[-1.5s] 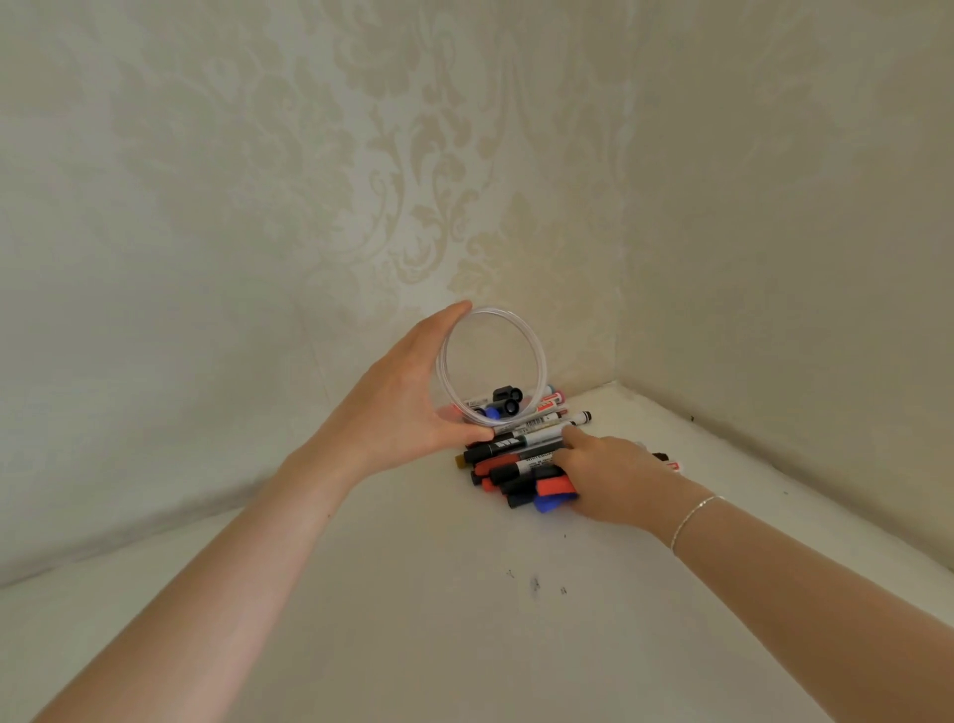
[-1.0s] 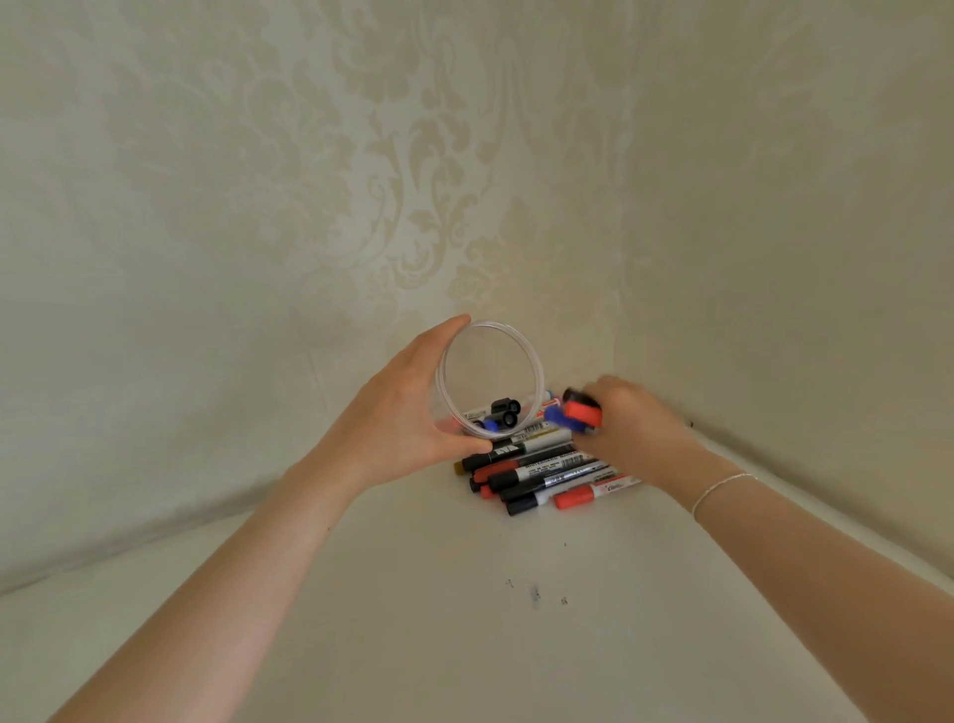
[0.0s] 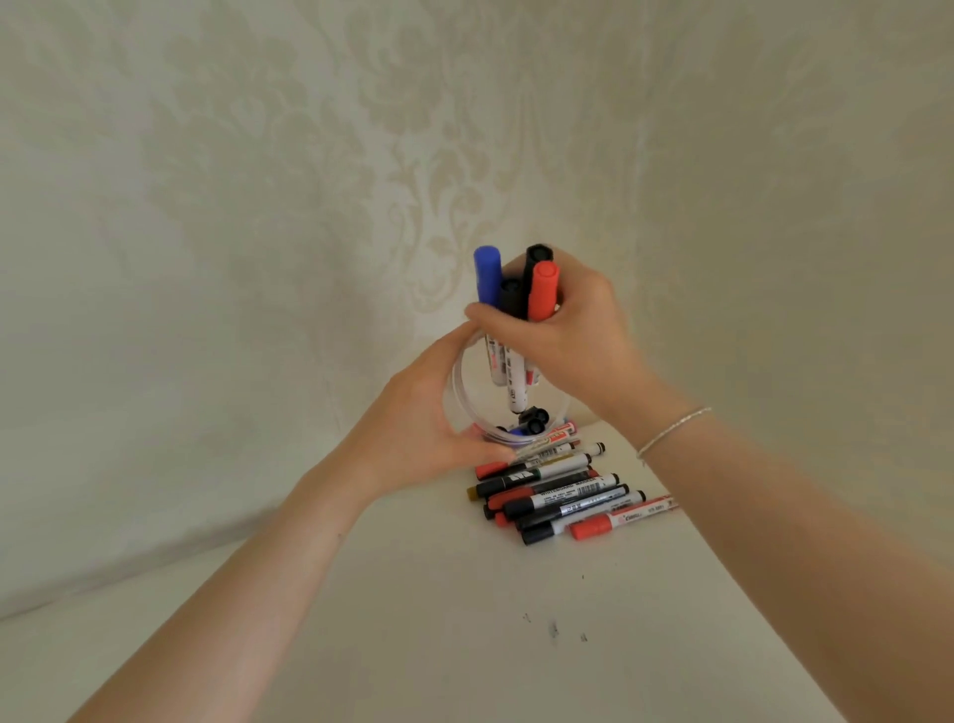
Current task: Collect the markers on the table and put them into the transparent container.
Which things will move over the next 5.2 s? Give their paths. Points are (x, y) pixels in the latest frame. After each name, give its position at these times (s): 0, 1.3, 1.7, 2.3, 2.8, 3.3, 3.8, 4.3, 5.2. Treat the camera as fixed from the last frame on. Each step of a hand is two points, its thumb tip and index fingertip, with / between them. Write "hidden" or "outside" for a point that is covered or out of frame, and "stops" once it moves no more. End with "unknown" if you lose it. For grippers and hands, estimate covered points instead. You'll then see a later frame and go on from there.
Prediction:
transparent plastic container: (507, 388) (489, 386) (515, 387) (523, 393) (519, 396) (517, 402) (505, 391) (509, 403) (504, 407)
bunch of blue, red and black markers: (517, 318) (501, 404) (517, 410) (542, 418) (536, 422) (531, 427) (521, 416) (525, 428) hidden
bunch of black markers with one red marker: (575, 507) (575, 507) (575, 507) (575, 507) (575, 507) (563, 517) (570, 457) (678, 272) (483, 324)
left hand: (515, 455)/(497, 318) (513, 455)/(483, 323) (537, 460)/(509, 323) (540, 462)/(502, 331) (534, 463)/(496, 335) (531, 467)/(495, 340) (525, 455)/(483, 329) (527, 468)/(487, 345) (546, 457)/(507, 346)
right hand: (469, 303)/(498, 291) (502, 396)/(476, 392) (495, 394)/(495, 410) (541, 340)/(511, 359) (589, 521)/(541, 486) (576, 511)/(557, 475) (586, 486)/(585, 468) (643, 270)/(672, 265) (468, 325)/(504, 349)

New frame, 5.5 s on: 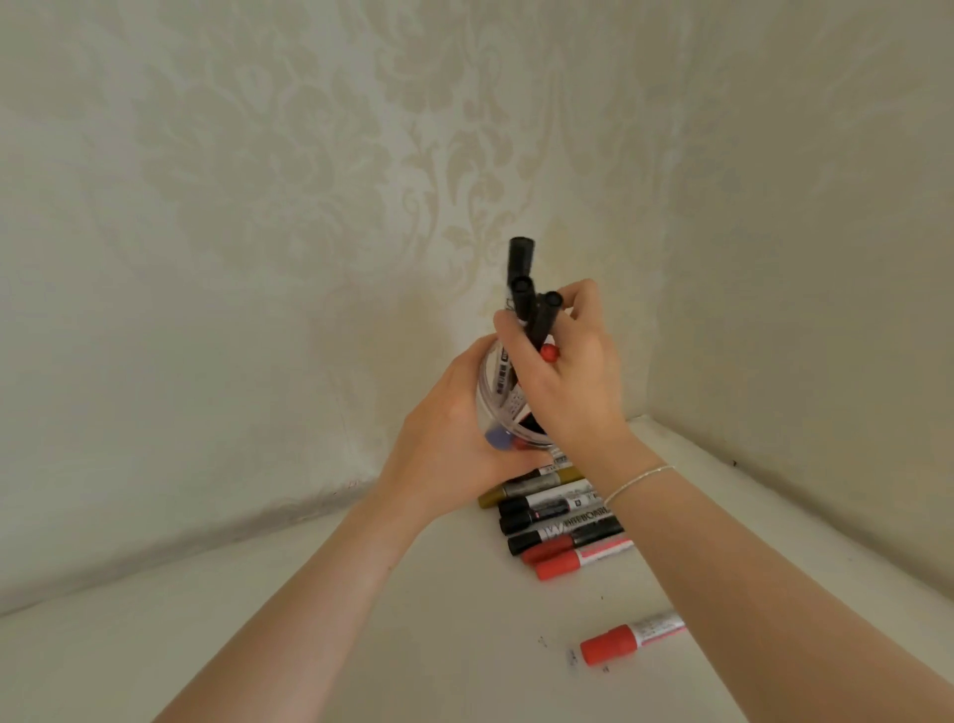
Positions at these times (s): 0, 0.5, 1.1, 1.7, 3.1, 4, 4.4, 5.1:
transparent plastic container: (514, 402) (521, 401) (520, 415) (543, 408) (587, 454) (532, 407) (530, 399) (517, 401)
bunch of black markers with one red marker: (525, 331) (546, 370) (556, 389) (571, 418) hidden hidden hidden hidden
white marker with red cap: (641, 634) (641, 634) (641, 634) (641, 634) (659, 597) (531, 413) (542, 404) hidden
white marker with red cap: (587, 555) (587, 555) (587, 555) (587, 555) (682, 635) (513, 415) (489, 414) hidden
left hand: (556, 455)/(514, 336) (563, 457)/(505, 333) (567, 471)/(517, 342) (578, 470)/(518, 339) (636, 528)/(545, 352) (584, 474)/(509, 331) (571, 473)/(503, 330) (550, 467)/(500, 336)
right hand: (500, 309)/(515, 353) (507, 346)/(550, 287) (498, 349)/(507, 314) (612, 325)/(589, 328) (651, 562)/(638, 543) (491, 325)/(526, 319) (526, 327)/(528, 347) (503, 405)/(488, 394)

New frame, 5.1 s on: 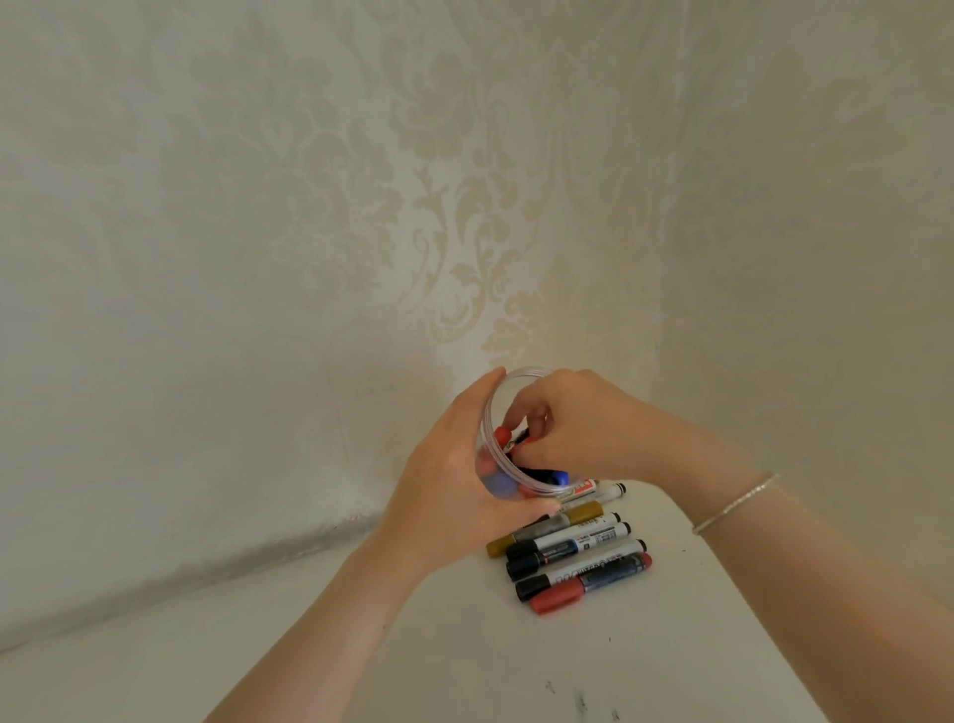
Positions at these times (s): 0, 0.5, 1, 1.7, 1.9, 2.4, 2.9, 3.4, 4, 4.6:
transparent plastic container: (525, 438) (519, 439) (526, 449) (543, 457) (541, 463) (524, 452) (524, 450) (503, 452) (493, 449) (495, 452)
gold marker: (546, 528) (546, 528) (546, 528) (546, 528) (546, 528) (546, 528) (546, 528) (546, 528) (503, 547) (549, 484)
bunch of black-capped whiteboard markers: (571, 553) (571, 553) (571, 553) (571, 553) (571, 553) (571, 553) (571, 553) (571, 553) (538, 552) (561, 524)
left hand: (558, 504)/(508, 373) (554, 508)/(504, 372) (565, 523)/(516, 374) (570, 527)/(529, 379) (566, 532)/(527, 384) (547, 526)/(506, 379) (543, 521)/(502, 375) (536, 526)/(478, 382) (520, 517)/(467, 382) (510, 525)/(466, 393)
right hand: (511, 442)/(496, 429) (537, 422)/(491, 421) (507, 458)/(490, 481) (515, 433)/(530, 449) (513, 441)/(525, 461) (545, 425)/(509, 403) (556, 419)/(492, 412) (590, 504)/(538, 466) (556, 544)/(523, 509) (567, 563)/(549, 531)

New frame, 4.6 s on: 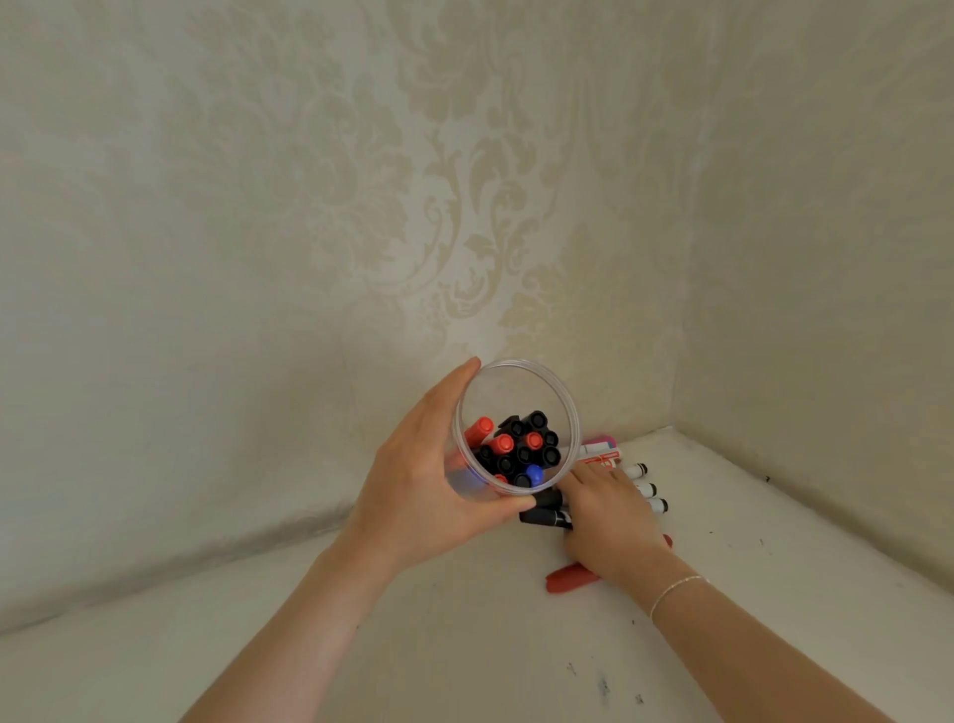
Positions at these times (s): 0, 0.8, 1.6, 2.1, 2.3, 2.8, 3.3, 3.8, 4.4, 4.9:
transparent plastic container: (513, 431) (533, 452) (520, 432) (528, 430) (530, 429) (507, 419) (525, 420) (518, 418) (520, 417) (511, 416)
gold marker: (571, 464) (696, 296) (516, 314) (516, 265) (509, 277) (559, 349) (503, 356) (492, 378) (478, 404) (475, 406)
bunch of black-capped whiteboard markers: (581, 504) (698, 327) (552, 343) (555, 294) (557, 282) (620, 326) (572, 349) (538, 370) (530, 282) (501, 316)
left hand: (529, 506)/(482, 370) (554, 526)/(505, 384) (558, 501)/(494, 358) (549, 503)/(502, 372) (561, 506)/(502, 359) (538, 490)/(475, 357) (555, 490)/(493, 352) (549, 488)/(488, 352) (550, 483)/(487, 352) (540, 486)/(487, 357)
right hand: (588, 543)/(569, 511) (653, 306)/(674, 293) (484, 339)/(510, 322) (495, 288)/(493, 281) (495, 298)/(488, 273) (550, 379)/(560, 380) (485, 350)/(500, 361) (481, 391)/(497, 371) (508, 265)/(515, 296) (462, 357)/(466, 339)

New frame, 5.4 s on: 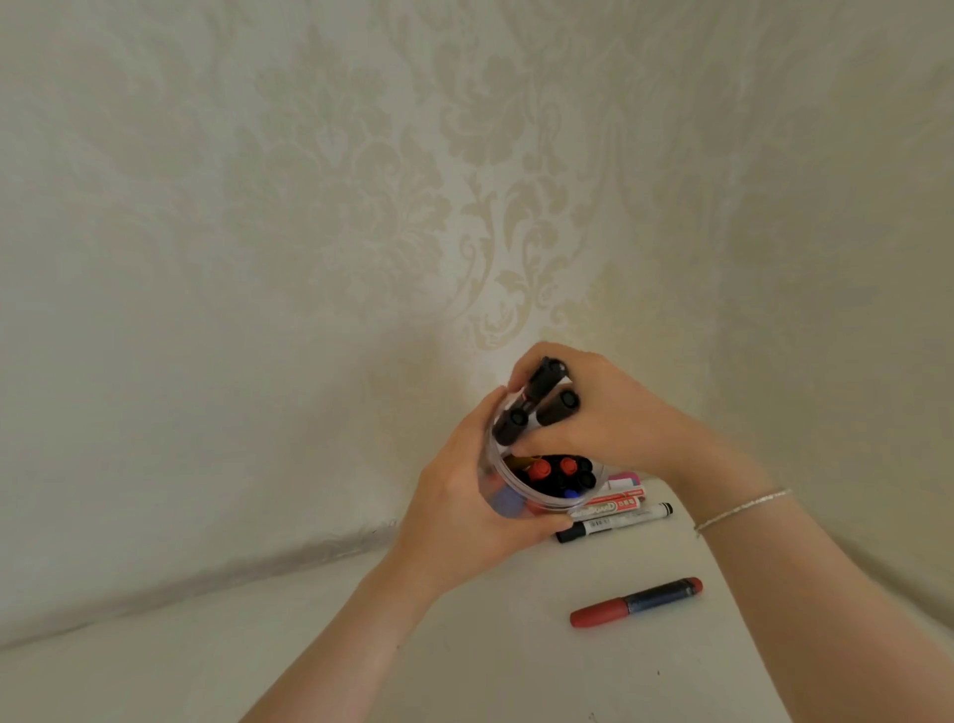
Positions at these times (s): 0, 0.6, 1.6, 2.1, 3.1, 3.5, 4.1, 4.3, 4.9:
transparent plastic container: (538, 455) (534, 452) (538, 450) (542, 451) (553, 460) (558, 460) (557, 471) (555, 471) (548, 469)
bunch of black-capped whiteboard markers: (537, 402) hidden (524, 422) (522, 419) hidden hidden hidden hidden (535, 420)
left hand: (568, 526)/(515, 394) (571, 517)/(503, 384) (581, 512)/(515, 378) (587, 512)/(514, 378) (585, 531)/(522, 388) (593, 528)/(535, 384) (589, 539)/(535, 397) (585, 537)/(528, 398) (581, 528)/(519, 391)
right hand: (509, 443)/(508, 389) (491, 419)/(495, 436) (543, 400)/(500, 385) (564, 396)/(557, 404) (500, 431)/(496, 436) (518, 406)/(523, 424) (508, 447)/(487, 429) (505, 460)/(483, 435) (551, 407)/(578, 445)

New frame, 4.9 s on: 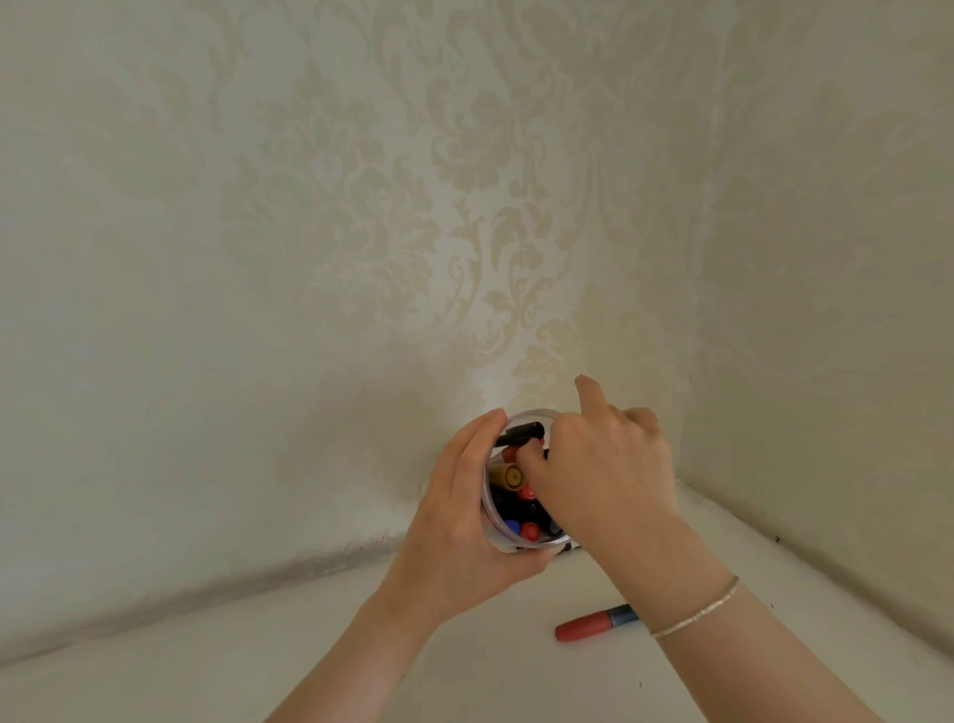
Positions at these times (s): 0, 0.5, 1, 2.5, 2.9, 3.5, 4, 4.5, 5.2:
transparent plastic container: (532, 483) (526, 481) (524, 485) (525, 468) (494, 450) (503, 453) (511, 466) (511, 469) (523, 475)
gold marker: (508, 477) (499, 475) (494, 471) (490, 470) (460, 457) (468, 457) (476, 469) (475, 470) (487, 473)
red marker with dark barrel: (616, 617) (616, 617) (616, 617) (600, 604) (602, 537) (572, 553) (636, 367) (623, 327) (547, 400)
white marker with black cap: (598, 538) (598, 538) (598, 538) (598, 538) (598, 538) (561, 531) (612, 429) (588, 340) (531, 418)
white marker with red cap and red label: (588, 522) (588, 522) (588, 522) (588, 522) (588, 522) (554, 546) (628, 339) (585, 283) (508, 396)
left hand: (565, 541)/(505, 407) (553, 544)/(497, 408) (557, 544)/(496, 412) (563, 530)/(483, 411) (537, 504)/(452, 395) (545, 510)/(461, 398) (554, 525)/(471, 407) (546, 530)/(476, 411) (562, 531)/(489, 406)
right hand: (536, 424)/(561, 459) (517, 423)/(521, 450) (527, 468)/(519, 463) (603, 596)/(599, 593) (581, 547)/(569, 516) (574, 543)/(550, 525) (600, 358)/(596, 365) (543, 290)/(547, 306) (471, 421)/(482, 408)

